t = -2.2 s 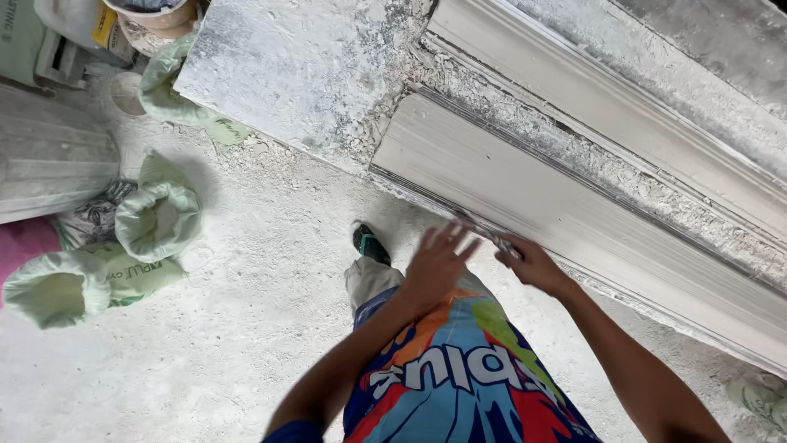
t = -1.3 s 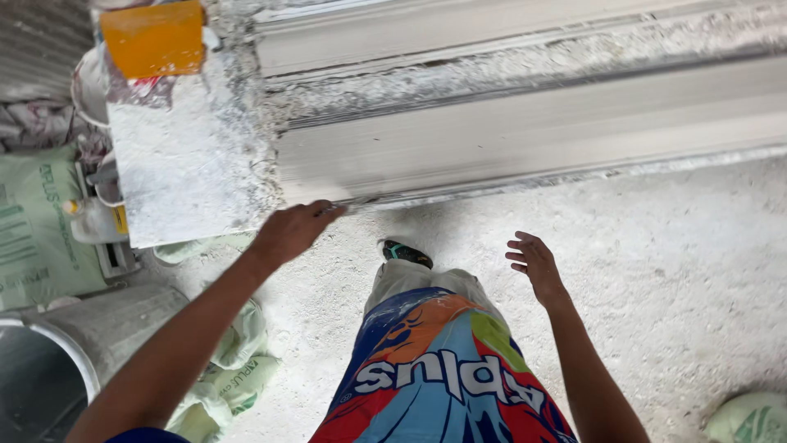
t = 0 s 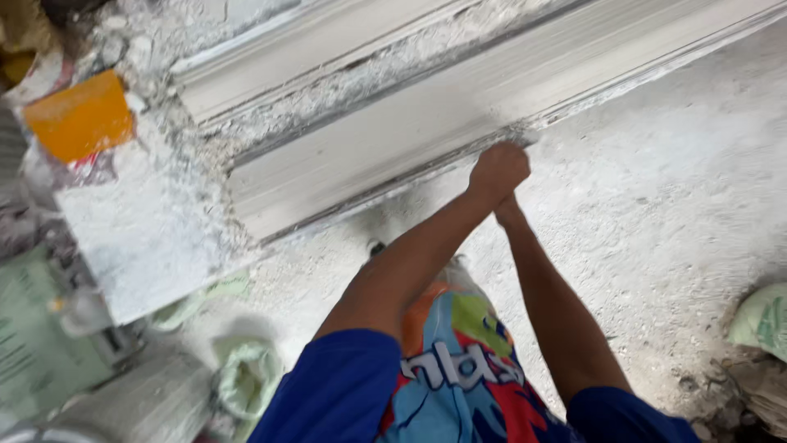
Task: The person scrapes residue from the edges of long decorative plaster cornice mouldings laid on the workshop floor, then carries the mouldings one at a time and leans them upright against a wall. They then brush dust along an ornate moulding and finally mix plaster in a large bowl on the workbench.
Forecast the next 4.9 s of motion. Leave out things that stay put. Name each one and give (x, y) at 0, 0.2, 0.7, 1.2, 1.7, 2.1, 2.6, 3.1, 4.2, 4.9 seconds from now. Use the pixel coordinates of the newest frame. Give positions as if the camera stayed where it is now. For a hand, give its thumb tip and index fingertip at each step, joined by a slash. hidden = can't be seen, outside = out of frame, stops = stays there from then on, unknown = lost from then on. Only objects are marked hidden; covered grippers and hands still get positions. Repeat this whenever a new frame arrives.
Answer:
metal scraper with purple and yellow handle: (524, 140) (429, 176) (554, 105) (431, 165) (593, 98) (572, 113) (566, 116) (757, 29) (592, 89) (702, 53)
left hand: (517, 154)/(517, 143) (428, 186)/(428, 183) (554, 114)/(548, 119) (410, 188)/(432, 163) (574, 111)/(586, 90) (567, 125)/(565, 119) (556, 125)/(551, 121) (750, 28)/(745, 27) (573, 111)/(583, 84) (682, 72)/(703, 57)
right hand: (481, 164)/(485, 127) (502, 178)/(510, 163) (552, 152)/(546, 139) (630, 153)/(615, 147) (585, 135)/(575, 128) (607, 161)/(598, 154) (662, 156)/(649, 148) (712, 102)/(696, 95) (744, 122)/(730, 117) (751, 102)/(735, 99)

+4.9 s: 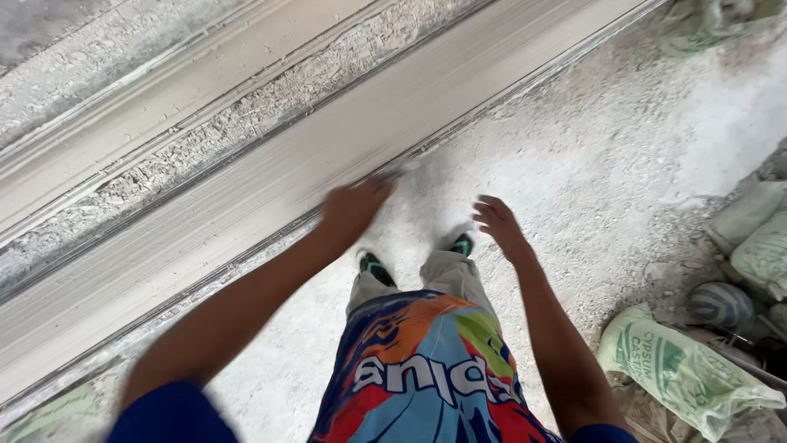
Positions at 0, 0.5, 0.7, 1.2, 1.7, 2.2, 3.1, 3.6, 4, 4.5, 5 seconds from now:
metal scraper with purple and yellow handle: (393, 176) (541, 84) (527, 91) (453, 143) (369, 181) (525, 85) (560, 69) (672, 5) (473, 134) (548, 91) (679, 1)
left hand: (378, 196)/(395, 179) (540, 93)/(526, 102) (528, 96)/(522, 91) (439, 166)/(458, 154) (363, 204)/(367, 181) (509, 109)/(522, 76) (541, 93)/(561, 71) (665, 15)/(663, 5) (451, 157)/(478, 142) (522, 121)/(551, 97) (678, 7)/(658, 18)
right hand: (475, 202)/(473, 192) (528, 159)/(522, 148) (553, 132)/(545, 121) (548, 103)/(551, 80) (559, 68)/(557, 30) (618, 74)/(619, 53) (653, 59)/(631, 62) (624, 58)/(611, 60) (648, 92)/(637, 94) (625, 68)/(614, 66) (653, 57)/(635, 58)

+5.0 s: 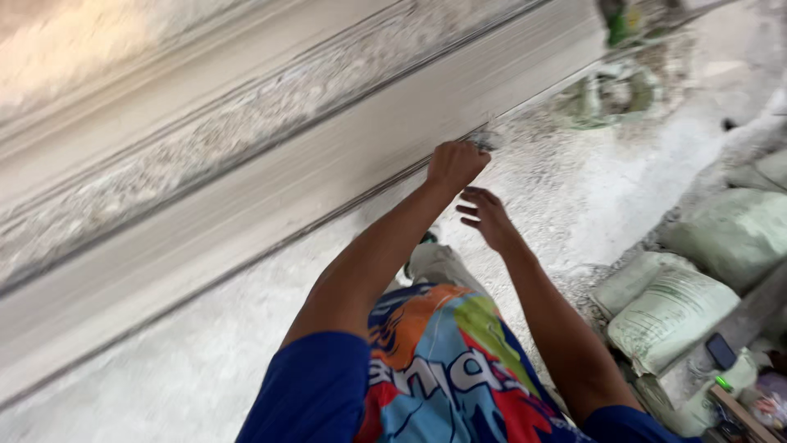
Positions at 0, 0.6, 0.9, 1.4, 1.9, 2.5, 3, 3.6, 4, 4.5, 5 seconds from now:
metal scraper with purple and yellow handle: (482, 145) (375, 207) (529, 123) (412, 183) (399, 219) (482, 144) (501, 130) (486, 142) (491, 134) (493, 131) (553, 98)
left hand: (481, 151)/(465, 158) (347, 239)/(373, 215) (525, 136)/(530, 122) (400, 212)/(405, 191) (393, 227)/(400, 216) (491, 157)/(490, 140) (498, 145)/(510, 127) (474, 159)/(490, 144) (470, 153)/(491, 141) (472, 144)/(496, 133) (542, 113)/(559, 100)
right hand: (471, 188)/(463, 181) (538, 217)/(528, 213) (550, 142)/(533, 141) (570, 81)/(545, 81) (581, 85)/(544, 86) (585, 83)/(551, 81) (582, 81)/(551, 80) (589, 88)/(549, 87) (588, 91)/(546, 90) (593, 98)/(553, 97) (598, 97)/(557, 106)

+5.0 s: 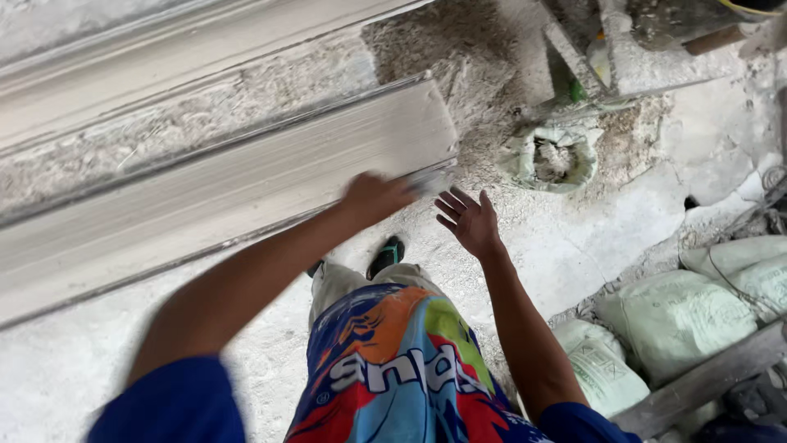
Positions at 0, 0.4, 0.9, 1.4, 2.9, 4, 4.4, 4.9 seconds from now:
metal scraper with purple and yellow handle: (416, 187) (472, 171) (193, 341) outside outside outside stops
long ornate plaster cornice: (154, 221) (154, 221) (154, 221) (154, 221) (154, 221) (154, 221) (154, 221) outside
long grey cornice mould: (154, 221) (154, 221) (154, 221) (154, 221) (154, 221) (154, 221) (154, 221) outside
left hand: (401, 201)/(423, 190) (460, 181)/(465, 171) (201, 363)/(188, 355) outside outside outside outside outside
right hand: (483, 187)/(449, 183) (456, 213)/(448, 201) (326, 267)/(331, 265) (75, 389)/(98, 379) outside outside outside outside

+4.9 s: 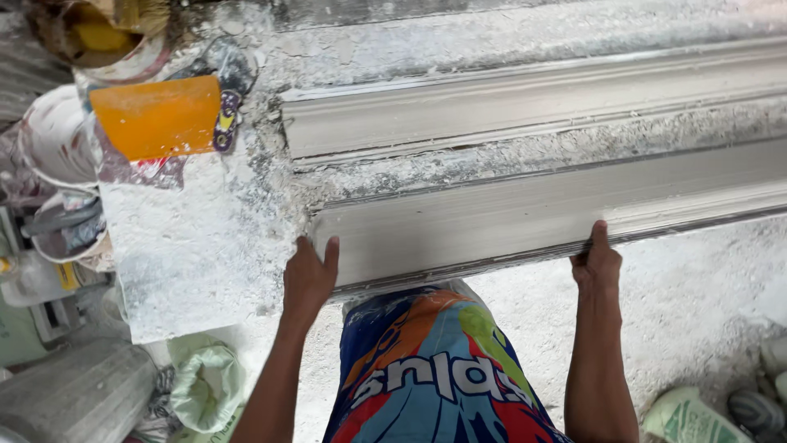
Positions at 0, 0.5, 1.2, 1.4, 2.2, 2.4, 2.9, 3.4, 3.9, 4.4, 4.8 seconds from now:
long ornate plaster cornice: (590, 203) (576, 147) hidden hidden hidden hidden hidden hidden hidden hidden hidden
long grey cornice mould: (584, 221) (577, 158) (681, 124) (655, 131) (624, 118) (631, 118) (619, 121) (579, 125) (587, 117) (598, 120) (594, 116)
left hand: (336, 241)/(310, 248) (366, 152)/(337, 124) (428, 145)/(417, 126) (420, 150)/(411, 125) (437, 167)/(447, 156) (409, 171)/(397, 170) (340, 112)/(324, 90) (318, 195)/(307, 207) (307, 194)/(303, 203) (307, 197)/(289, 191) (347, 141)/(324, 105)
right hand: (603, 221)/(586, 226) (614, 135)/(633, 145) (599, 73)/(636, 80) (594, 93)/(646, 102) (448, 101)/(459, 101) (452, 103)/(465, 107) (457, 98)/(467, 102) (345, 115)/(351, 111) (345, 103)/(358, 100) (351, 115)/(365, 111) (364, 115)/(361, 110)

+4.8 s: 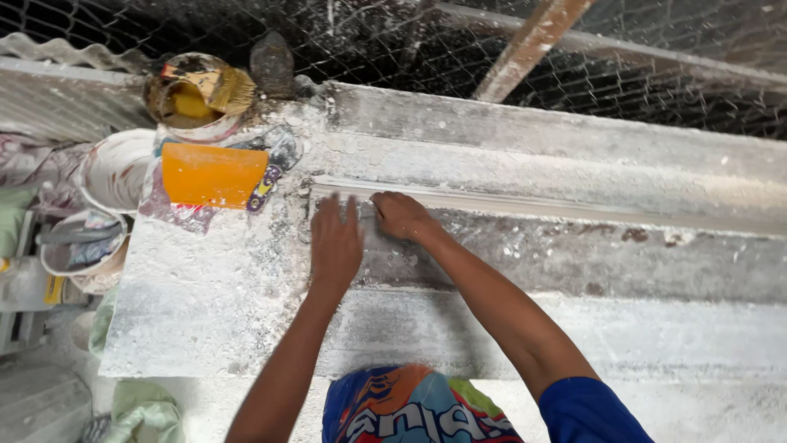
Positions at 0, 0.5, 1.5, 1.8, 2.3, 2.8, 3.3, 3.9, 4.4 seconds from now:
long ornate plaster cornice: hidden hidden hidden (717, 268) (717, 268) (717, 268) (717, 268) (717, 268) (679, 267)
long grey cornice mould: (578, 256) (615, 268) (711, 279) (760, 302) (778, 316) outside (702, 150) stops
left hand: (361, 231)/(349, 199) (362, 216)/(347, 203) (583, 252)/(571, 240) (602, 316)/(600, 307) (608, 332)/(608, 330) (623, 160)/(622, 161) (570, 122)/(570, 123) (498, 165)/(464, 157) (489, 220)/(439, 230)
right hand: (380, 213)/(379, 207) (581, 219)/(577, 226) (692, 252)/(688, 251) (742, 318)/(744, 314) outside outside outside (768, 242)/outside (784, 245)/outside

